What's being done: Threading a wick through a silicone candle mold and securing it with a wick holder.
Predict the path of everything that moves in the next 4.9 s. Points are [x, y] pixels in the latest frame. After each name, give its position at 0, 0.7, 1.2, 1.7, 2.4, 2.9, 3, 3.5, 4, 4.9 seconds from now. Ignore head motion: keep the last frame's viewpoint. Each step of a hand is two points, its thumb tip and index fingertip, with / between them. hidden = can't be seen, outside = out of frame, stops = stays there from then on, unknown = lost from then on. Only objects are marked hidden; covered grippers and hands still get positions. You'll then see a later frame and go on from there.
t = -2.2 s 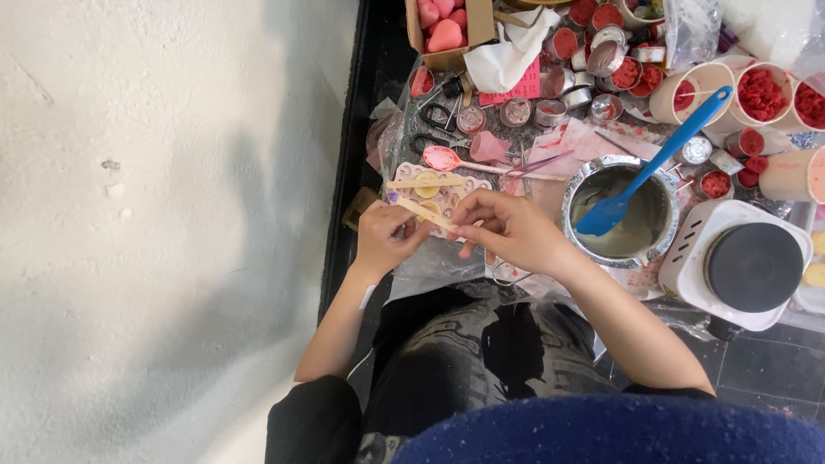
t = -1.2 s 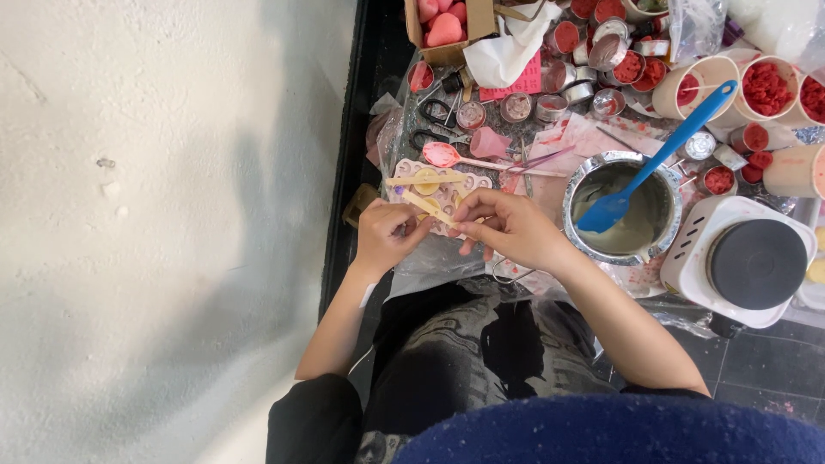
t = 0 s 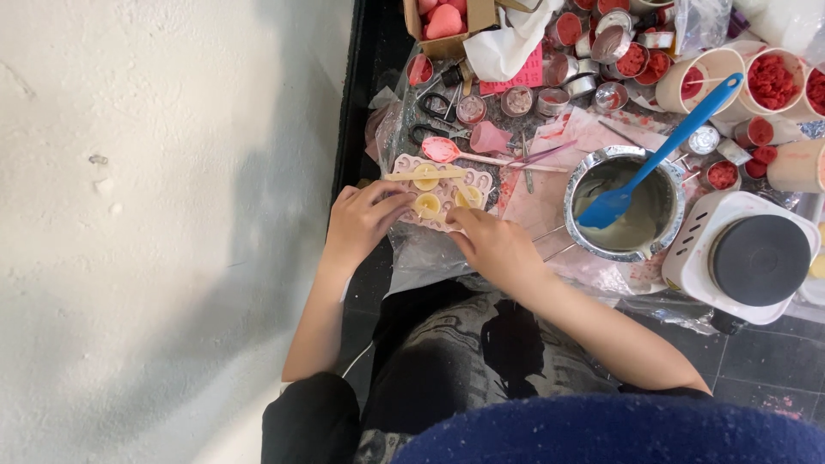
left hand: [408, 211]/[409, 197] [411, 207]/[411, 195] [410, 209]/[410, 196] [412, 214]/[411, 193] [423, 210]/[426, 199] [420, 212]/[421, 201] [417, 211]/[419, 199] [409, 187]/[413, 171] [419, 187]/[420, 176] [424, 183]/[421, 177]
right hand: [450, 235]/[452, 221] [479, 231]/[468, 205] [459, 224]/[469, 215] [458, 224]/[466, 212] [488, 218]/[502, 213] [492, 215]/[500, 204] [490, 212]/[498, 198] [471, 207]/[481, 201] [474, 209]/[489, 204] [477, 213]/[484, 203]

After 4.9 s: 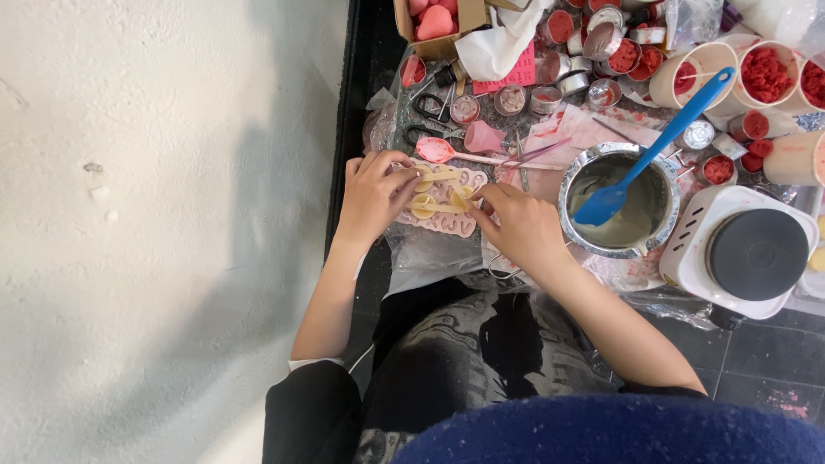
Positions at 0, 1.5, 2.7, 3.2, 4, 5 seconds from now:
left hand: [419, 182]/[416, 176] [389, 184]/[388, 179] [416, 206]/[419, 189] [418, 202]/[419, 193] [402, 205]/[403, 189] [398, 195]/[399, 188]
right hand: [473, 211]/[480, 200] [544, 181]/[544, 171] [531, 189]/[535, 182] [531, 190]/[536, 184] [533, 188]/[538, 182] [580, 176]/[573, 167]

